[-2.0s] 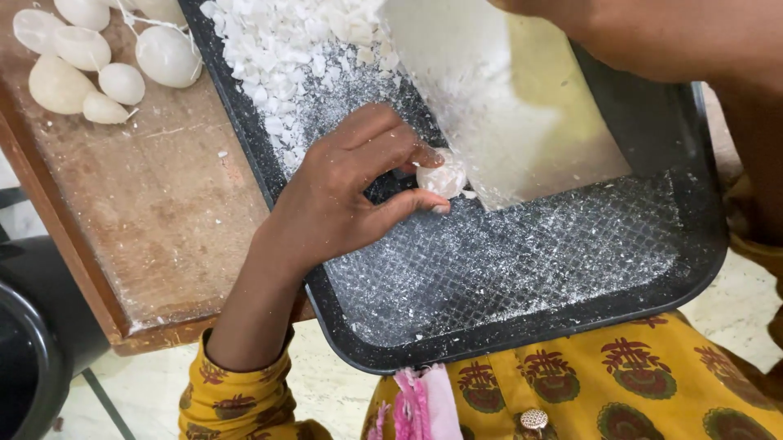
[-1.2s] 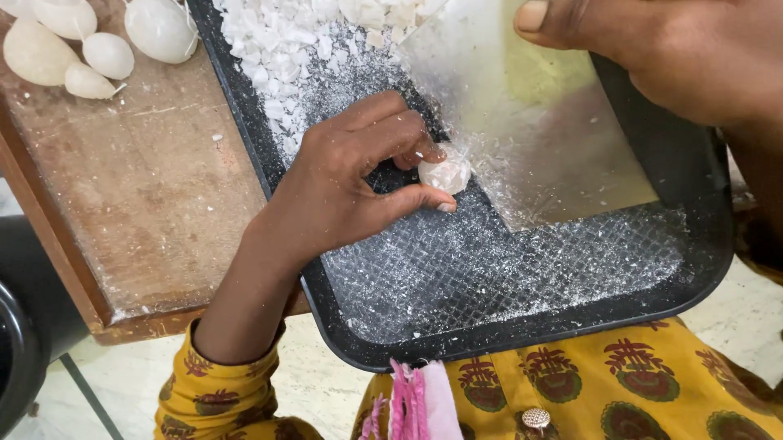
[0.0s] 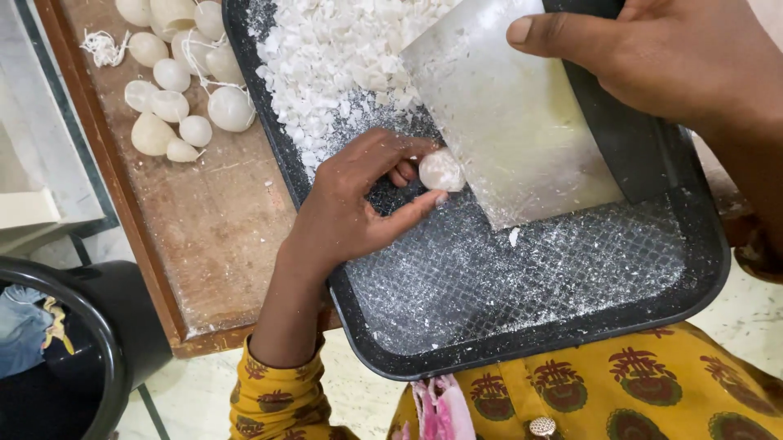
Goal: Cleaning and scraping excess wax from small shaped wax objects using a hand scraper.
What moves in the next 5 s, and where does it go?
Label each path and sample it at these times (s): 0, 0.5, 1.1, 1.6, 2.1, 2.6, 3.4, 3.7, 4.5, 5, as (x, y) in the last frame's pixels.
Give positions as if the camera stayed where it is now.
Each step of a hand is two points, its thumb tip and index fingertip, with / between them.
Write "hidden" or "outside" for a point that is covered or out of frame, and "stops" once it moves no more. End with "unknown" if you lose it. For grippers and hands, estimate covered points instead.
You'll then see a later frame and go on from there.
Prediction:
metal bench scraper with black handle: (538, 104) (527, 95) (527, 91) (534, 93) (509, 72) (515, 49) (505, 42) (489, 87) (503, 87) (553, 20)
small translucent white wax piece: (442, 171) (436, 167) (430, 157) (428, 156) (416, 167) (404, 167) (392, 162) (389, 156) (395, 165) (397, 167)
left hand: (441, 200)/(434, 148) (425, 186)/(435, 139) (429, 177)/(427, 132) (440, 178)/(420, 129) (440, 193)/(418, 142) (425, 196)/(400, 150) (406, 189)/(396, 147) (405, 184)/(395, 151) (410, 193)/(400, 159) (407, 198)/(399, 154)
right hand: (527, 37)/(535, 34) (526, 27)/(541, 26) (530, 20)/(541, 23) (551, 37)/(553, 24) (547, 5)/(539, 6) outside (556, 102)/(596, 36) (532, 103)/outside (529, 82)/outside (596, 50)/(616, 27)

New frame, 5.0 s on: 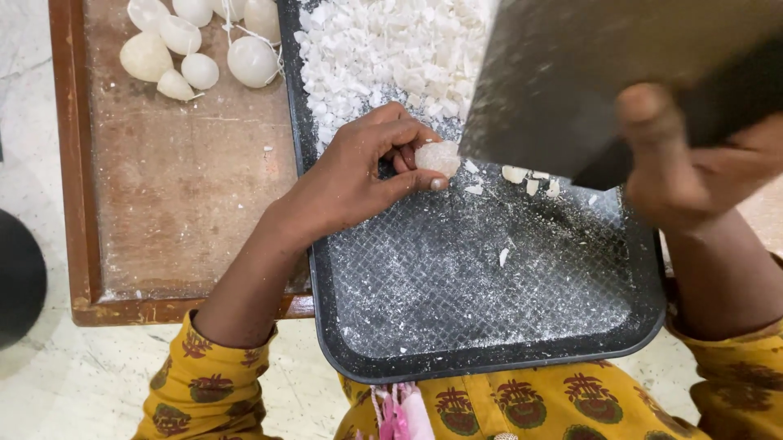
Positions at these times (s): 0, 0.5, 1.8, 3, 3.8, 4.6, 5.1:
metal bench scraper with black handle: (606, 76) (618, 82) (559, 82) (580, 68) (595, 69) (585, 81) (565, 86)
small translucent white wax piece: (438, 158) (440, 159) (435, 165) (454, 157) (459, 167) (451, 173) (452, 174)
left hand: (442, 187)/(439, 148) (443, 188)/(439, 150) (443, 193)/(436, 156) (455, 181)/(456, 114) (458, 201)/(468, 146) (450, 198)/(454, 159) (459, 200)/(456, 160)
right hand: (634, 107)/(647, 96) (608, 105)/(628, 65) (595, 39)/(639, 2) (622, 52)/(662, 12) (623, 85)/(653, 50) (601, 94)/(678, 22) (610, 83)/(626, 50)

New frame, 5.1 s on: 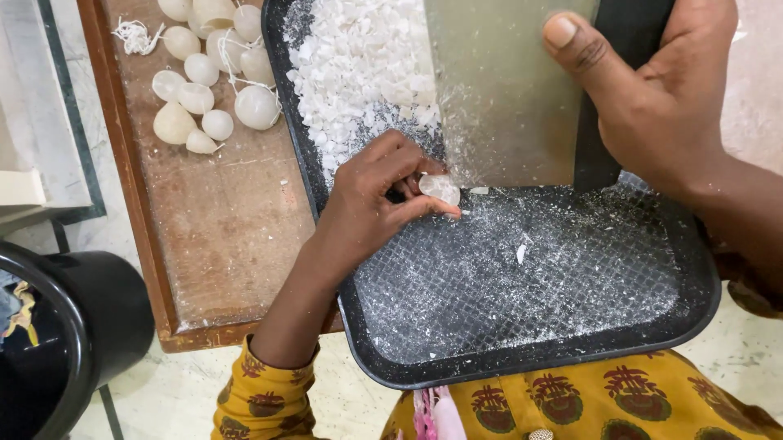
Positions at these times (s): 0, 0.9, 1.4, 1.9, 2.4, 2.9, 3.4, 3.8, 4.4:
metal bench scraper with black handle: (538, 79) (588, 33) (535, 233) (563, 183) (503, 218) (574, 153) (504, 206) (482, 188) (467, 161)
small translucent white wax piece: (439, 189) (456, 172) (364, 115) (405, 147) (408, 153) (444, 204) (451, 210) (452, 213) (442, 213)
left hand: (452, 214)/(441, 175) (459, 198)/(449, 146) (380, 128)/(356, 95) (410, 165)/(388, 121) (419, 178)/(395, 140) (439, 209)/(435, 175) (443, 224)/(439, 181) (439, 226)/(446, 176) (442, 238)/(451, 189)
right hand: (585, 66)/(597, 27) outside (526, 236)/(491, 210) (567, 199)/(534, 155) (539, 242)/(483, 239) (599, 177)/(643, 93) (518, 194)/(476, 60) (501, 181)/(441, 60) (492, 154)/(435, 33)

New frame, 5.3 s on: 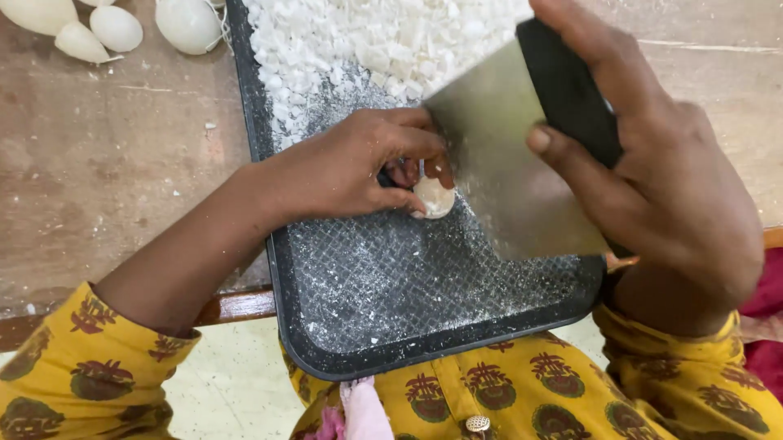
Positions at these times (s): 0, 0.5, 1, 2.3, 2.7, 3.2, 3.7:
metal bench scraper with black handle: (529, 147) (514, 148) (474, 117) (408, 86) (504, 96) (583, 182) (515, 197)
left hand: (424, 221)/(446, 177) (423, 208)/(442, 164) (426, 213)/(438, 171) (423, 218)/(442, 179) (413, 208)/(441, 173) (421, 219)/(429, 178) (430, 225)/(417, 178)
right hand: (535, 138)/(552, 7) (517, 128)/(501, 38) (457, 90)/(429, 40) (406, 71)/(390, 52) (543, 100)/(569, 16) (616, 168)/(682, 27) (528, 166)/(548, 72)

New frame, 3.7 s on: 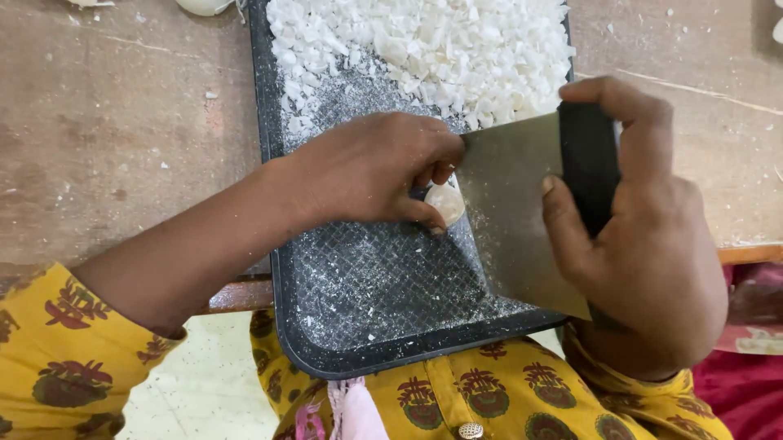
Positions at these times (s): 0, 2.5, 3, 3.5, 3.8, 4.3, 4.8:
metal bench scraper with black handle: (538, 210) hidden hidden hidden (596, 132) (621, 206) (626, 244)
small translucent white wax piece: (444, 204) (461, 199) (471, 214) (478, 197) (478, 201) (483, 208) (489, 209)
left hand: (435, 230)/(426, 181) (450, 231)/(449, 182) (460, 235)/(457, 191) (470, 224)/(462, 185) (471, 226)/(474, 188) (470, 233)/(482, 190) (474, 235)/(489, 191)

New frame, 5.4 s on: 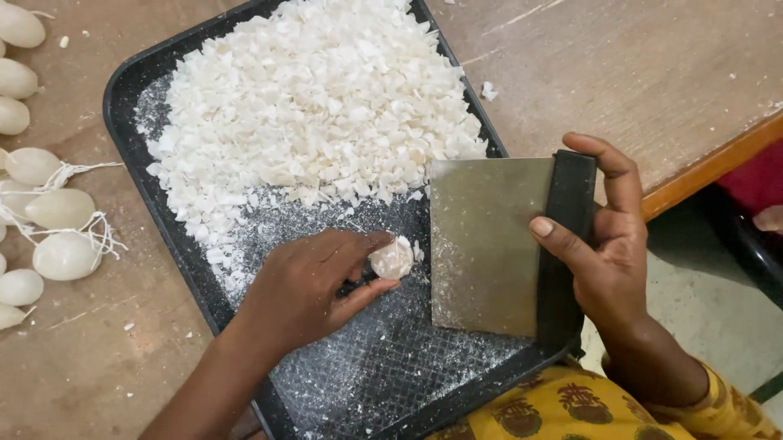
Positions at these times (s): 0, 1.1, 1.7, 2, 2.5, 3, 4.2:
metal bench scraper with black handle: (508, 247) (498, 290) (498, 290) (498, 290) (512, 271) (452, 289) (554, 199)
left hand: (394, 290)/(388, 241) (385, 291)/(376, 241) (387, 288)/(379, 237) (385, 286)/(376, 234) (385, 286)/(378, 237) (382, 287)/(368, 250) (390, 288)/(372, 248)
right hand: (536, 219)/(581, 143) (492, 114)/(476, 86) (487, 159)/(481, 145) (504, 210)/(507, 193) (554, 234)/(575, 170) (491, 278)/(506, 161) (566, 257)/(666, 252)

